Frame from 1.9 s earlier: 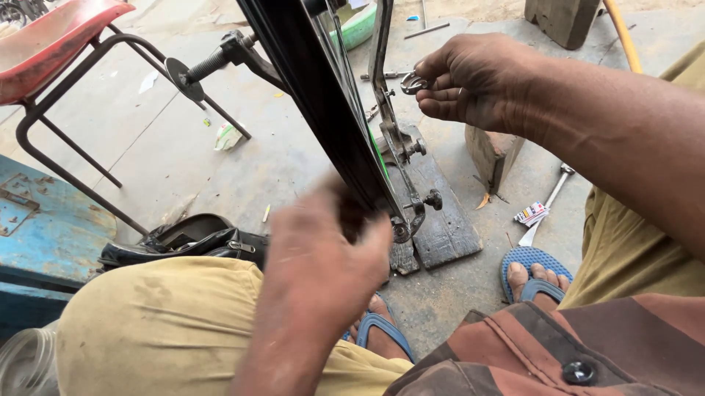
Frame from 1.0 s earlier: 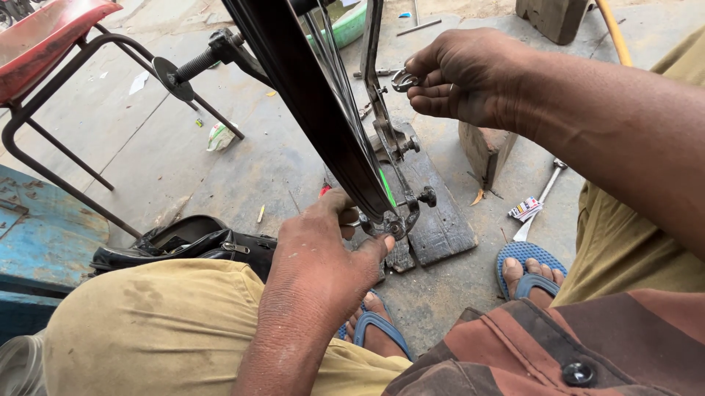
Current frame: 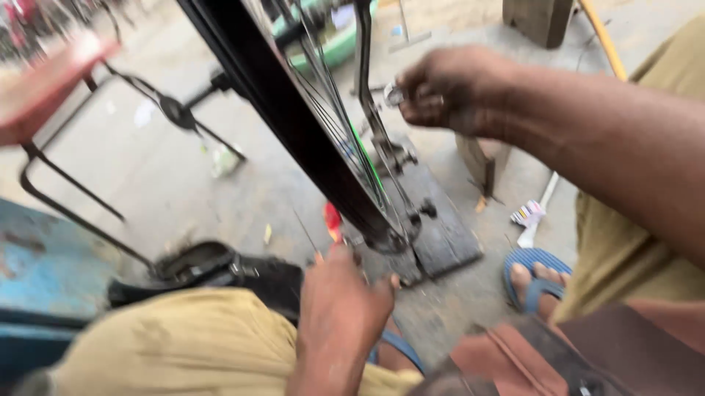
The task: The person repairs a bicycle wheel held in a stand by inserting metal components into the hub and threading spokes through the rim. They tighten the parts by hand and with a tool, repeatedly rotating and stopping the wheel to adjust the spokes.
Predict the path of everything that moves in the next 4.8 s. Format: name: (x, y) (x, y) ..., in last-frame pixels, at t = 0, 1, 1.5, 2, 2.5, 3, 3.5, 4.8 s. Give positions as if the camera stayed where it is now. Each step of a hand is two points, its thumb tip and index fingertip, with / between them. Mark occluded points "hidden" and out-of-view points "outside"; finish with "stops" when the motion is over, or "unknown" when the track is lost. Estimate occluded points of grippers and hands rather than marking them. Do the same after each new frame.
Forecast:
left hand: (395, 282)/(354, 260) (411, 249)/(376, 216) (410, 246)/(380, 217) (409, 246)/(376, 222) (404, 244)/(378, 216) (405, 240)/(379, 221) (404, 237)/(380, 220) (406, 223)/(378, 224)

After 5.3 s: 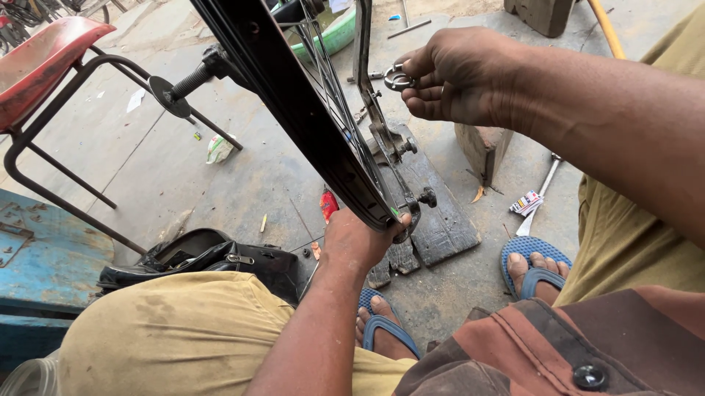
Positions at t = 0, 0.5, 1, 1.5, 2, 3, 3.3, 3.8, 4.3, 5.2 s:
black spoked bicycle wheel: (302, 108) (293, 108) (303, 109) (311, 108) (320, 110) (334, 111) stops
round metal spoke wrench: (398, 77) (362, 104) hidden hidden hidden hidden hidden hidden hidden hidden
left hand: (410, 218)/(379, 226) (407, 218)/(382, 219) (407, 222)/(384, 223) (409, 223)/(386, 213) (408, 222)/(383, 206) (412, 223)/(383, 216) (412, 222)/(384, 218) (414, 224)/(379, 221) (413, 222)/(377, 219) (417, 229)/(389, 222)
right hand: (407, 62)/(403, 75) (289, 34)/(332, 100) (392, 194)/(420, 171) (390, 185)/(415, 156) (392, 188)/(419, 166) (424, 193)/(405, 189) (431, 206)/(413, 194) (434, 205)/(417, 192) stops

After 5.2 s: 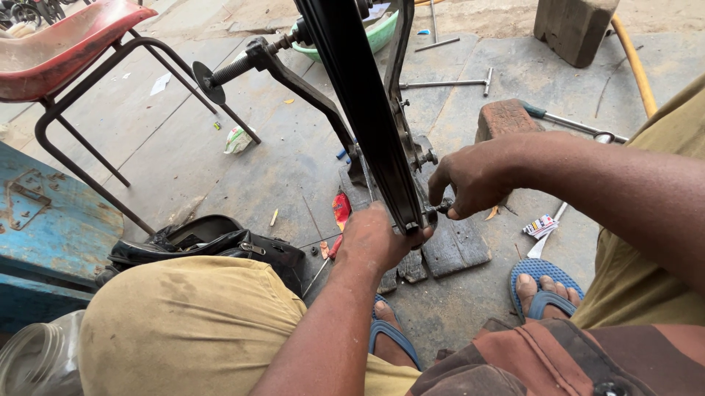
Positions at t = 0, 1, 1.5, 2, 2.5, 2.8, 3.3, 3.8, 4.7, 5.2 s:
left hand: (432, 235)/(404, 225) (431, 250)/(394, 218) (425, 240)/(402, 230) (418, 236)/(403, 231) (425, 241)/(403, 231) stops
right hand: (453, 218)/(437, 203) (467, 194)/(440, 190) (466, 211)/(442, 199) (461, 218)/(441, 206) stops

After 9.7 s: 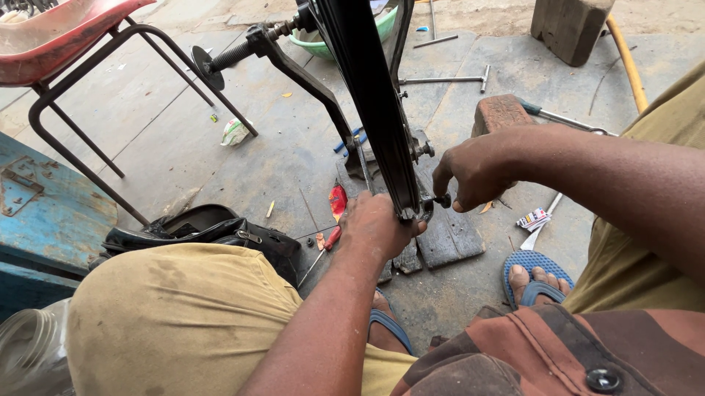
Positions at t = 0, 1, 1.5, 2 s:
black spoked bicycle wheel: (370, 106) (369, 103) (347, 100) (390, 118)
left hand: (426, 229)/(404, 210) (410, 221)/(407, 205) (406, 222)/(400, 211) (419, 201)/(394, 169)
right hand: (460, 209)/(440, 196) (462, 210)/(443, 196) (444, 105)/(459, 123) (461, 214)/(462, 211)

